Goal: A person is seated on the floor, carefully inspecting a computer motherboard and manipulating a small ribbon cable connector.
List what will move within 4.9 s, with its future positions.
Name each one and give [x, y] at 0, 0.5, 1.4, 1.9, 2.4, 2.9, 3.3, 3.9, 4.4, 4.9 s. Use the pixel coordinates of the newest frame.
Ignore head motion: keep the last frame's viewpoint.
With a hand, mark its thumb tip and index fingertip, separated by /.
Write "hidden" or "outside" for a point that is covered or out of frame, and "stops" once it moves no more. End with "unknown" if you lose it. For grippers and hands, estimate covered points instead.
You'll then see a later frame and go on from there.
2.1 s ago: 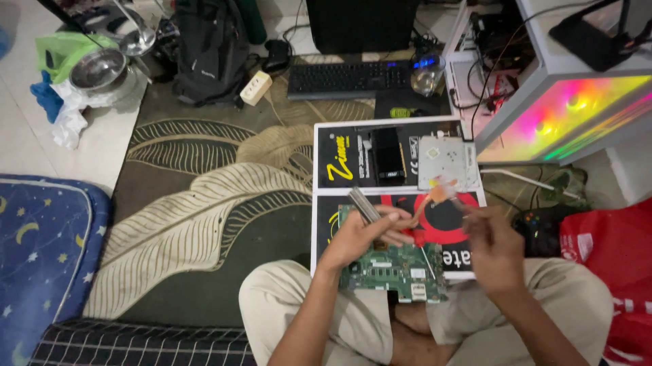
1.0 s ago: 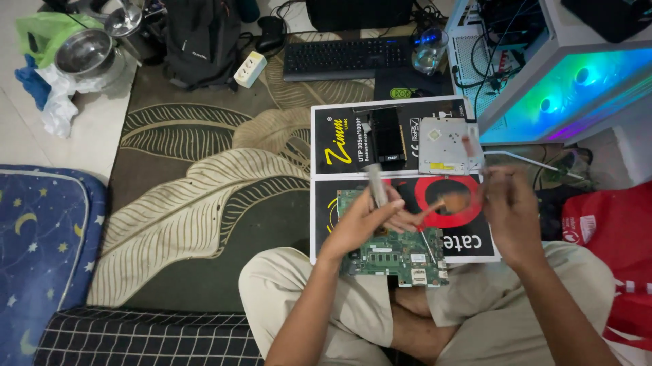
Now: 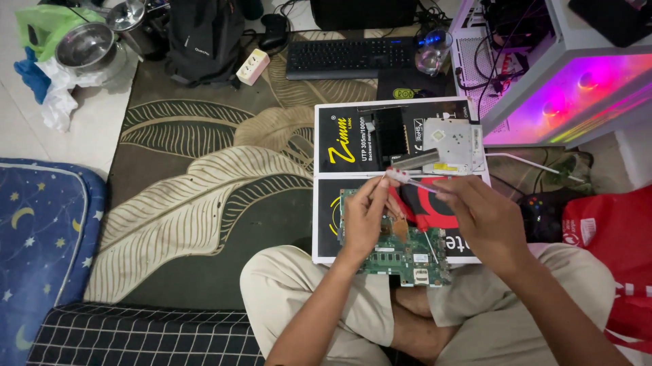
laptop heatsink with copper heat pipe: [393, 183] [395, 182] [402, 186] [400, 183] [400, 180] [427, 193] [425, 205] [412, 201] stops
clear toothbrush: [424, 186] [447, 170] [442, 177] [461, 167] [456, 167] [477, 168] [439, 181] [429, 181] [455, 186] [447, 195]
left hand: [386, 182]/[399, 184] [383, 182]/[398, 186] [392, 186]/[406, 192] [390, 187]/[405, 190] [390, 187]/[403, 187] [411, 197]/[424, 194] [418, 219]/[433, 215] [413, 218]/[419, 200] [407, 209]/[416, 200] [410, 212]/[423, 200]
right hand: [442, 195]/[434, 186] [471, 174]/[461, 177] [474, 178]/[460, 183] [487, 169]/[476, 172] [479, 176]/[474, 164] [484, 178]/[471, 164] [425, 197]/[424, 174] [451, 193]/[443, 179] [472, 198]/[466, 186] [465, 204]/[456, 193]

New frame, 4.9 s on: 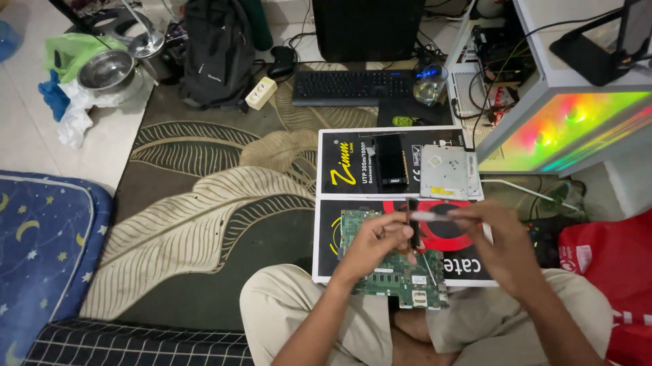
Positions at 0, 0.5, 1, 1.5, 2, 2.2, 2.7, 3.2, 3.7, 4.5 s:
laptop heatsink with copper heat pipe: [414, 226] [416, 229] [418, 230] [417, 225] [411, 220] [410, 220] [415, 223] [418, 216] [431, 241] [451, 283]
clear toothbrush: [444, 218] [447, 222] [443, 230] [449, 225] [447, 217] [452, 222] [436, 232] [473, 235] [491, 280] [497, 293]
left hand: [409, 232]/[422, 221] [410, 233]/[418, 229] [411, 237]/[415, 230] [409, 237]/[417, 223] [405, 229]/[414, 209] [403, 229]/[412, 209] [409, 231]/[415, 211] [412, 229]/[417, 202] [446, 269]/[432, 224] [470, 298]/[464, 284]
right hand: [462, 226]/[453, 215] [461, 228]/[453, 217] [458, 239]/[450, 228] [465, 231]/[457, 221] [463, 227]/[457, 216] [466, 228]/[458, 220] [452, 242]/[443, 229] [489, 248]/[484, 233] [500, 298]/[497, 284] [486, 302]/[476, 296]

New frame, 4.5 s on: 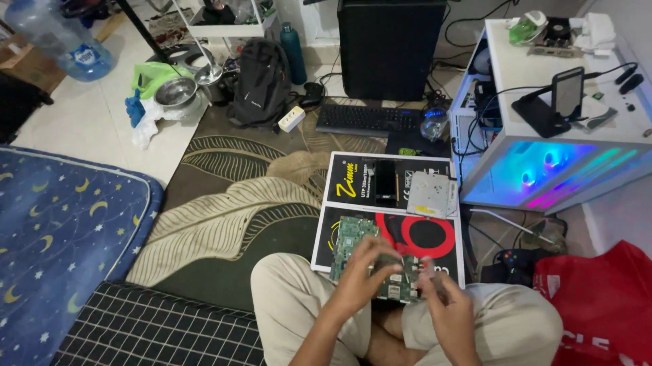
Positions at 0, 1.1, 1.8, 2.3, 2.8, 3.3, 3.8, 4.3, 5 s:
laptop heatsink with copper heat pipe: [395, 264] [392, 269] [389, 270] [392, 264] [395, 260] [388, 262] [388, 263] [384, 255] [391, 242]
clear toothbrush: [433, 279] [408, 282] [414, 280] [432, 275] [419, 267] [420, 267] [413, 271] stops
left hand: [400, 270]/[398, 260] [390, 267]/[399, 260] [390, 266]/[394, 261] [388, 256]/[396, 252] [395, 256]/[400, 248] [389, 257]/[395, 247] [386, 251]/[395, 249] [381, 245]/[389, 248] [388, 239]/[397, 236]
right hand: [423, 284]/[418, 281] [419, 293]/[415, 281] [420, 295]/[418, 281] [438, 287]/[436, 278] [424, 278]/[423, 269] [426, 276]/[425, 270] [420, 281]/[419, 273] [422, 281]/[420, 273] [426, 282]/[426, 276]

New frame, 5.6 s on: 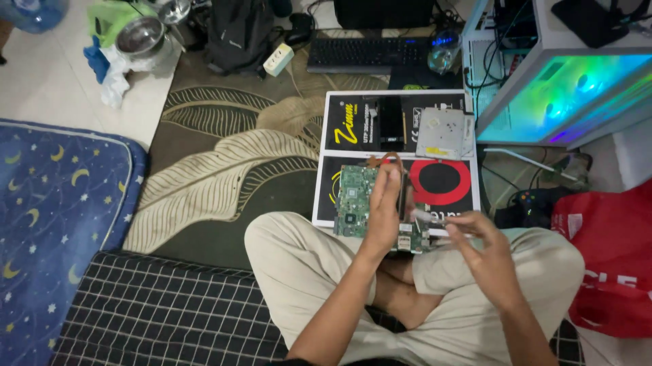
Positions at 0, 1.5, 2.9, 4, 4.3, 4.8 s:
laptop heatsink with copper heat pipe: [401, 183] [433, 209] [398, 196] [395, 213] stops
clear toothbrush: [440, 221] [505, 203] [416, 202] [437, 193] [429, 199] [440, 194]
left hand: [391, 174]/[404, 176] [417, 211]/[428, 199] [386, 194]/[400, 190] [386, 209]/[395, 195] stops
right hand: [450, 233]/[450, 227] [462, 208]/[470, 204] [439, 217]/[428, 203] [463, 197]/[447, 196] [453, 201]/[440, 205] [462, 198]/[448, 201]

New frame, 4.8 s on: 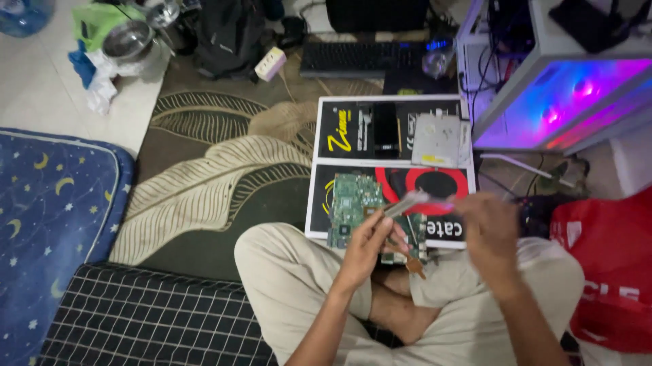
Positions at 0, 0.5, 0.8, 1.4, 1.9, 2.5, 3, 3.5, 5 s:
laptop heatsink with copper heat pipe: [397, 221] [397, 223] [398, 220] [398, 208] [402, 204] [383, 192] [390, 199] [396, 209] [399, 213]
clear toothbrush: [440, 203] [441, 202] [431, 213] [452, 200] [430, 213] [422, 218] [414, 225] [422, 216] [441, 218]
left hand: [386, 219]/[395, 202] [390, 220]/[403, 209] [390, 220]/[403, 220] [395, 217]/[401, 205] [395, 219]/[401, 201] [375, 207]/[373, 191] [384, 211]/[385, 193] [391, 219]/[393, 202] [390, 216]/[395, 198]
right hand: [464, 208]/[450, 211] [465, 218]/[453, 202] [457, 229]/[443, 217] [473, 213]/[465, 202] [452, 224]/[446, 211] [437, 238]/[436, 227] [428, 250]/[426, 237] [430, 245]/[433, 231] [458, 237]/[452, 222]

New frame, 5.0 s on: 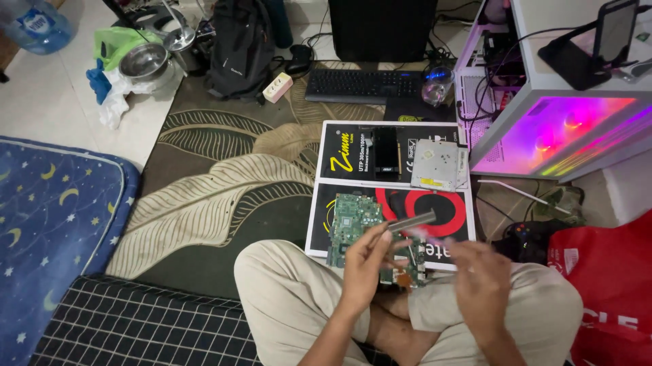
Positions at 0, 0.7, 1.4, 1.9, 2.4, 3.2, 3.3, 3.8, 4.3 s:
laptop heatsink with copper heat pipe: [397, 236] [405, 231] [396, 235] [391, 240] [394, 235] [395, 206] [399, 208] [403, 212] [416, 243]
clear toothbrush: [438, 242] [442, 233] [427, 225] [441, 223] [441, 220] [456, 192] [423, 208] [489, 189] [446, 210]
left hand: [388, 238]/[393, 220] [399, 228]/[407, 207] [387, 233]/[398, 219] [384, 241]/[391, 230] [387, 234]/[396, 224] [388, 204]/[394, 199] [390, 206]/[398, 199] [397, 208]/[406, 205] [412, 231]/[419, 231]
right hand: [455, 261]/[449, 246] [453, 246]/[454, 236] [447, 242]/[436, 227] [458, 236]/[455, 226] [459, 235]/[451, 226] [486, 217]/[469, 191] [448, 222]/[434, 207] [481, 208]/[490, 193] [435, 228]/[432, 225]

